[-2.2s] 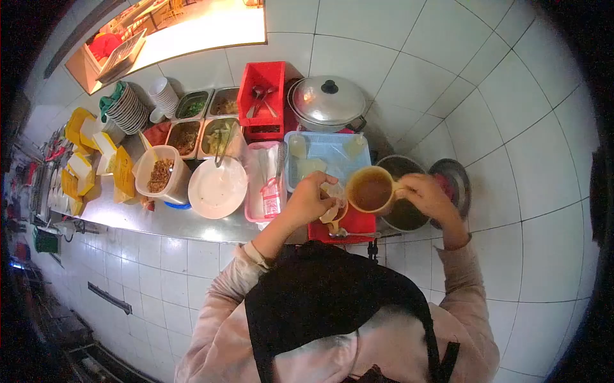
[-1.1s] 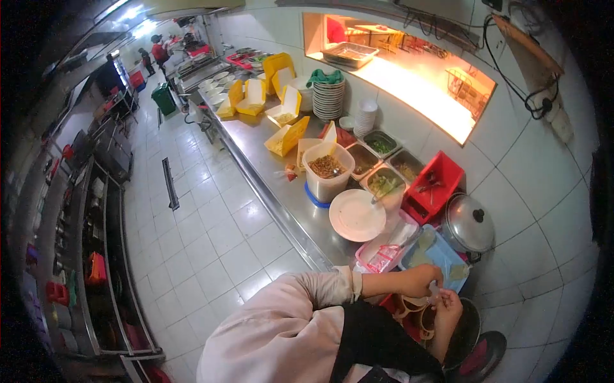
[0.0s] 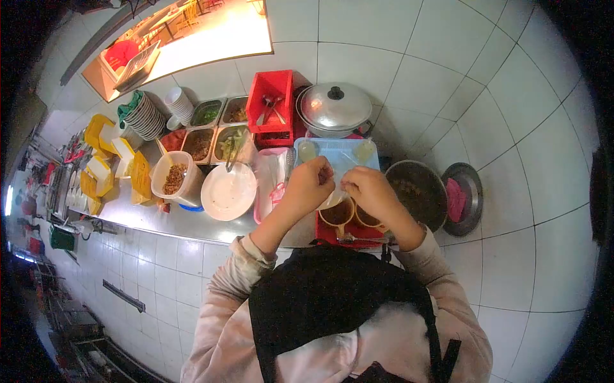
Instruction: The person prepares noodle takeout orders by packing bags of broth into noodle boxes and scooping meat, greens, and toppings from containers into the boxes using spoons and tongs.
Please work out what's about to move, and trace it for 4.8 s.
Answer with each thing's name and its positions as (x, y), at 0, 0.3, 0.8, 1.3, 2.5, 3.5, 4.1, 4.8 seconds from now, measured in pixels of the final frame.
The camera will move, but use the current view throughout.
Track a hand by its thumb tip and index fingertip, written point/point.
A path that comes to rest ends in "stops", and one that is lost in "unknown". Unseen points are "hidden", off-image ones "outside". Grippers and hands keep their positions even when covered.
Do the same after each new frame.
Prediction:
small clear broth bag: (333, 194) (339, 194) (342, 180) (340, 182) (336, 199) (357, 195) (354, 205) (364, 203)
left hand: (332, 181)/(327, 175) (336, 179)/(332, 172) (356, 190)/(362, 181) (343, 180)/(348, 170) (347, 198)/(351, 196) (348, 194)/(346, 182) (355, 184)/(348, 146) (358, 185)/(325, 122)
right hand: (344, 191)/(342, 175) (343, 185)/(342, 179) (348, 172)/(351, 167) (386, 136)/(390, 132) (358, 188)/(361, 187) (371, 187)/(369, 183) (365, 193)/(367, 186) (379, 203)/(374, 197)

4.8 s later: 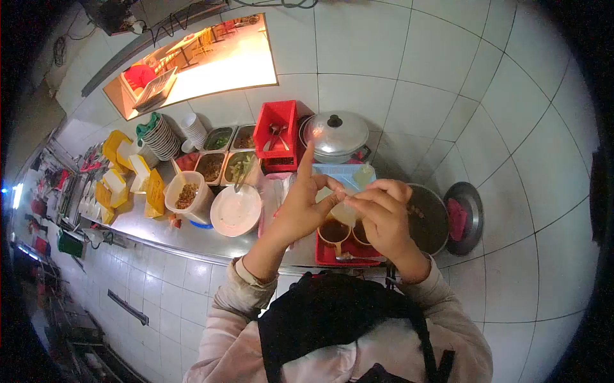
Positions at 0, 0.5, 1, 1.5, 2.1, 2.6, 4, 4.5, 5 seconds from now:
small clear broth bag: (344, 211) (358, 212) (376, 223) (380, 217) (378, 221) (381, 216) (373, 201) (369, 182) (324, 169)
left hand: (340, 195)/(310, 142) (353, 208)/(335, 142) (370, 212)/(387, 174) (379, 203)/(382, 196) (380, 208)/(378, 201) (383, 201)/(378, 198) (378, 190)/(366, 183) (371, 163)/(358, 162) (326, 148)/(320, 157)
right hand: (358, 210)/(352, 203) (364, 205)/(369, 198) (377, 208)/(382, 200) (388, 203)/(393, 199) (387, 211)/(389, 206) (386, 204)/(392, 197) (376, 194)/(380, 186) (375, 167)/(375, 155) (343, 187)/(345, 182)

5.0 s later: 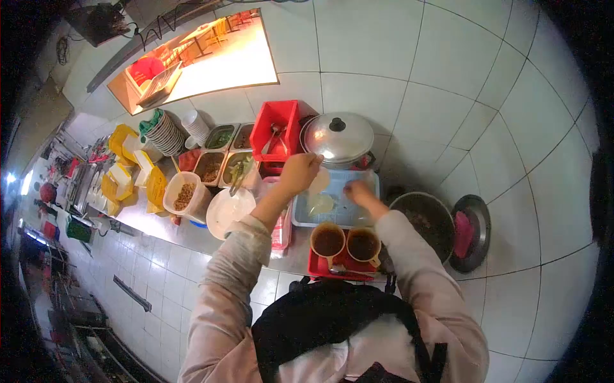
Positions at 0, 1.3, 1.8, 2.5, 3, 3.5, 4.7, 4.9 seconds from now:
yellow plastic mug: (363, 245) (363, 245) (363, 245) (363, 245) (363, 245) (363, 245) (352, 239) (345, 241)
small clear broth bag: hidden (345, 253) (343, 253) (339, 260) (333, 244) (327, 238) (324, 242) (320, 241)
left hand: (321, 159)/(314, 168) (339, 242)/(335, 239) (350, 256)/(346, 254) (327, 250)/(323, 244) (327, 241)/(327, 239) (318, 234)/(315, 229) (321, 242)/(324, 228) (321, 243)/(326, 229)
right hand: (344, 195)/(346, 189) (367, 225)/(369, 226) (348, 260)/(351, 258) (353, 253)/(349, 250) (341, 244)/(343, 242) (346, 237)/(343, 234) (377, 252)/(381, 246) (372, 249)/(376, 244)

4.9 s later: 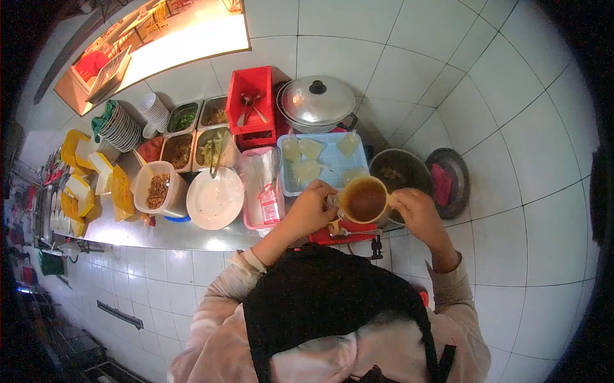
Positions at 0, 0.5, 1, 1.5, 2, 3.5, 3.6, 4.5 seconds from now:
yellow plastic mug: (365, 200) (363, 201) (361, 199) (360, 196) (359, 193) (359, 195) (359, 195) (378, 192)
right hand: (395, 203)/(395, 198) (391, 203)/(393, 196) (390, 199)/(391, 193) (391, 197)/(388, 190) (390, 193)/(387, 185) (386, 194)/(380, 181) (385, 194)/(381, 182) (399, 204)/(397, 200)

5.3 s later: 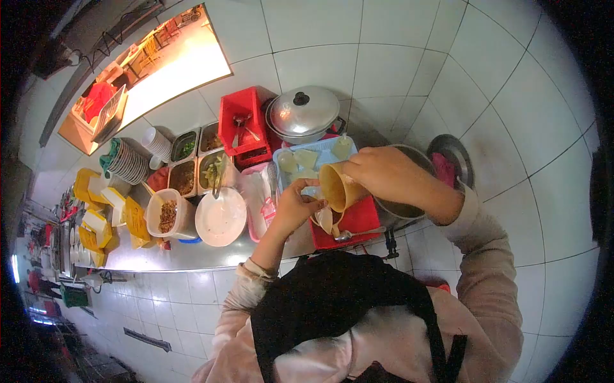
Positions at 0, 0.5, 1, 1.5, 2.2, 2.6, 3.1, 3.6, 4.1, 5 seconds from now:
yellow plastic mug: (339, 186) (357, 185) (359, 204) stops
small clear broth bag: (323, 213) (321, 210) (319, 200) (323, 209) (325, 195) (321, 197) (321, 194) (326, 191) (326, 195) (316, 206)
left hand: (324, 203)/(318, 185) (321, 202)/(318, 185) (322, 204)/(321, 194) (321, 207)/(321, 196) (313, 194)/(318, 186) (315, 183)/(316, 180) (319, 180)/(305, 158) (333, 176)/(338, 177) (331, 180)/(336, 173) (325, 201)/(322, 197)
right hand: (358, 181)/(352, 172) (382, 178)/(382, 177) (379, 216)/(381, 206) (333, 198)/(333, 193) (338, 185)/(342, 181) (334, 185)/(330, 179) (322, 179)/(319, 175) (343, 154)/(339, 150) (343, 173)/(342, 166) (329, 189)/(329, 184)

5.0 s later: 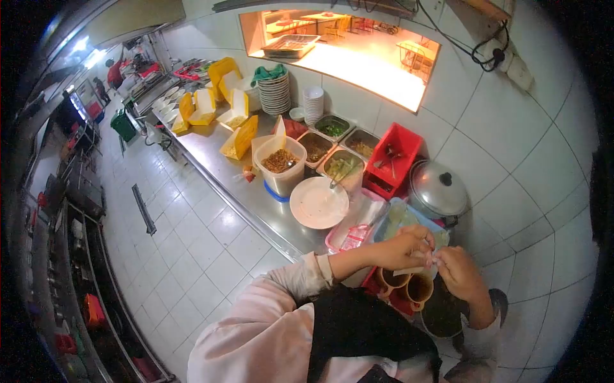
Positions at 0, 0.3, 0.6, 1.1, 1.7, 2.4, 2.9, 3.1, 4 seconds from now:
small clear broth bag: (417, 265) (413, 284) (406, 282) (421, 268) (419, 262) (436, 284) (439, 288) (443, 291) (446, 301)
left hand: (425, 268)/(425, 263) (404, 284)/(413, 277) (399, 282)/(408, 280) (415, 265)/(418, 256) (424, 267)/(425, 245) (445, 279)/(443, 234) (445, 276)/(447, 241) (448, 279)/(449, 241) (452, 299)/(450, 252)
right hand: (437, 263)/(438, 259) (420, 259)/(422, 264) (418, 259)/(419, 258) (434, 260)/(432, 256) (429, 272)/(433, 265) (445, 289)/(449, 286) (449, 288)/(467, 272) (453, 286)/(475, 271) (457, 297)/(463, 293)

